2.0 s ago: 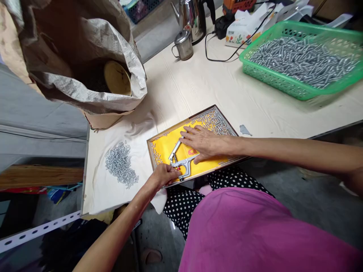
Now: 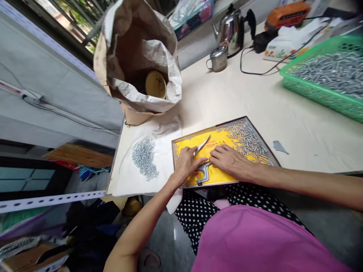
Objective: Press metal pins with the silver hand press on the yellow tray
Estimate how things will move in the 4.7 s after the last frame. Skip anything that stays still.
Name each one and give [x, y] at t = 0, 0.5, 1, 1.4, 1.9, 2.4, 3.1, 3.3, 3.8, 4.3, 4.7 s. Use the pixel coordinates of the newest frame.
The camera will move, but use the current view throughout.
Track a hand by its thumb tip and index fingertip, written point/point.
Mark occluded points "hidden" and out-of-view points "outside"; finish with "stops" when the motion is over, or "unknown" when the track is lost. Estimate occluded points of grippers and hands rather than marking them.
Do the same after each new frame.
small metal pin: hidden hidden hidden [153, 151] [202, 168] [195, 167] [200, 169] [200, 169] [201, 171] [204, 175] [205, 174]
left hand: [203, 156]/[197, 148] [151, 145]/[152, 146] [153, 145]/[153, 145] [151, 143]/[152, 143] [202, 170]/[201, 172] [197, 165]/[193, 168] [205, 166]/[199, 172] [206, 167]/[199, 173] [208, 171]/[200, 175] [210, 174]/[203, 179] [209, 173]/[200, 181]
right hand: [214, 160]/[213, 162] [218, 161]/[217, 166] [220, 164]/[218, 167] [221, 164]/[216, 165] [222, 163]/[213, 165] [218, 156]/[216, 159] [217, 157]/[215, 159] [217, 157]/[215, 160] [214, 157]/[215, 158] [207, 139]/[206, 142] [212, 152]/[212, 143]

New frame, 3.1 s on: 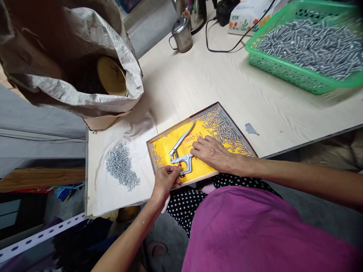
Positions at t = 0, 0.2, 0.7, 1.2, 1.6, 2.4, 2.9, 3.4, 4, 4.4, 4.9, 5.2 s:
small metal pin: [181, 169] [181, 170] [182, 172] [185, 175] [186, 174] hidden hidden hidden hidden hidden hidden hidden
small metal pin: hidden hidden hidden hidden hidden hidden hidden hidden hidden hidden [156, 157] [180, 171]
left hand: [185, 165]/[180, 172] [186, 166]/[181, 173] [189, 170]/[182, 175] [191, 172]/[185, 179] [190, 172]/[183, 182] [194, 164]/[185, 150] [192, 158]/[189, 152] [177, 150]/[178, 145] [120, 155]/[122, 155] [124, 144]/[126, 144] [155, 155]/[154, 156] [184, 170]/[179, 173]
right hand: [196, 153]/[195, 155] [196, 153]/[195, 155] [193, 154]/[194, 154] [183, 136]/[184, 137] [190, 148]/[189, 138] [195, 155]/[192, 145] [194, 151]/[192, 151] [194, 158]/[193, 159] [201, 159]/[201, 163] [205, 164]/[200, 166] [202, 158]/[198, 159] [198, 157]/[197, 160]

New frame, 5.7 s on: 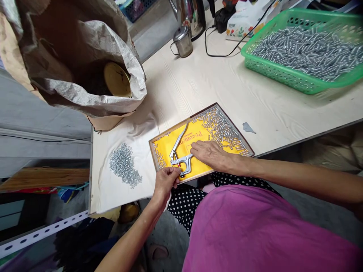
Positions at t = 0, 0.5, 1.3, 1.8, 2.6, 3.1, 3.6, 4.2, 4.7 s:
silver hand press: [183, 159] [183, 160] [188, 155] [191, 154] [179, 159] [182, 155] stops
small metal pin: hidden hidden hidden hidden hidden hidden hidden [141, 146] [178, 164]
left hand: [185, 166]/[181, 173] [185, 170]/[181, 176] [192, 160]/[186, 144] [192, 158]/[191, 153] [177, 177]/[177, 178] [127, 150]/[129, 152] [129, 150]/[129, 150] [141, 146]/[142, 147] [181, 163]/[177, 166]
right hand: [198, 154]/[194, 156] [193, 156]/[180, 139] [193, 157]/[189, 145] [195, 150]/[193, 151] [193, 154]/[192, 157] [196, 150]/[195, 154] [196, 150]/[194, 153] [193, 149]/[192, 151] [193, 151]/[192, 152]

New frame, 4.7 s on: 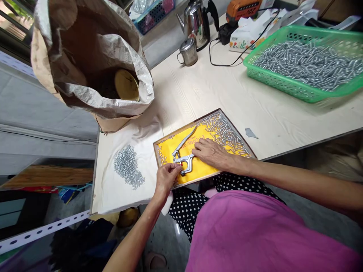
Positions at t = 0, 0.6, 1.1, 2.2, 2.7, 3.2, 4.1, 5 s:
silver hand press: [185, 157] [185, 158] [185, 159] [193, 154] [187, 157] [184, 161] [186, 157] [186, 157]
left hand: [184, 165]/[180, 168] [187, 167]/[182, 174] [189, 168]/[183, 173] [194, 156]/[195, 152] [185, 159]/[182, 158] [181, 173]/[180, 181] [133, 161]/[135, 160] [132, 161]/[132, 162]

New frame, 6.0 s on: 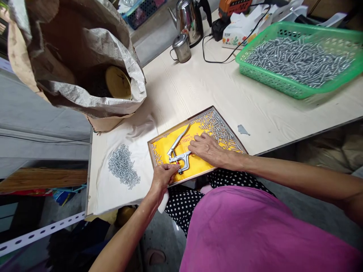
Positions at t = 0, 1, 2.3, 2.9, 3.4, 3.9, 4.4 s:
silver hand press: [181, 156] hidden [195, 154] [191, 156] [184, 161] stops
left hand: [183, 163]/[175, 172] [189, 171]/[180, 178] [197, 155]/[195, 146] [195, 159]/[195, 153] [163, 157]/[165, 156] [133, 162]/[136, 164] [179, 168]/[177, 172]

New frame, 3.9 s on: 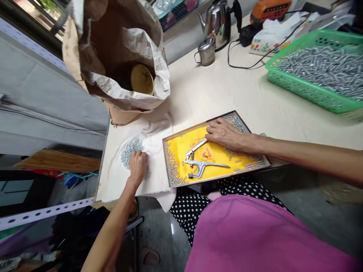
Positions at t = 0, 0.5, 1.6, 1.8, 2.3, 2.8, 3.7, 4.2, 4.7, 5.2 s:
silver hand press: [198, 162] [198, 162] [198, 163] [198, 163] [199, 156] [194, 152] [196, 160] [203, 156] [201, 157] [198, 161]
small metal pin: hidden hidden hidden hidden hidden hidden hidden [188, 160] [193, 163] [195, 172]
left hand: [147, 156]/[149, 159] [194, 168]/[191, 172] [192, 173]/[189, 181] [197, 168]/[194, 164] [201, 158]/[200, 156] [208, 160]/[209, 161] [146, 157]/[149, 158] [185, 159]/[184, 160] [191, 164]/[190, 166] [198, 171]/[194, 174]
right hand: [211, 137]/[212, 142] [210, 137]/[211, 140] [213, 167]/[213, 148] [212, 163]/[212, 151] [202, 153]/[202, 153] [201, 137]/[203, 140] [208, 137]/[207, 140] [215, 132]/[215, 135] [211, 132]/[211, 135] [206, 138]/[205, 139]

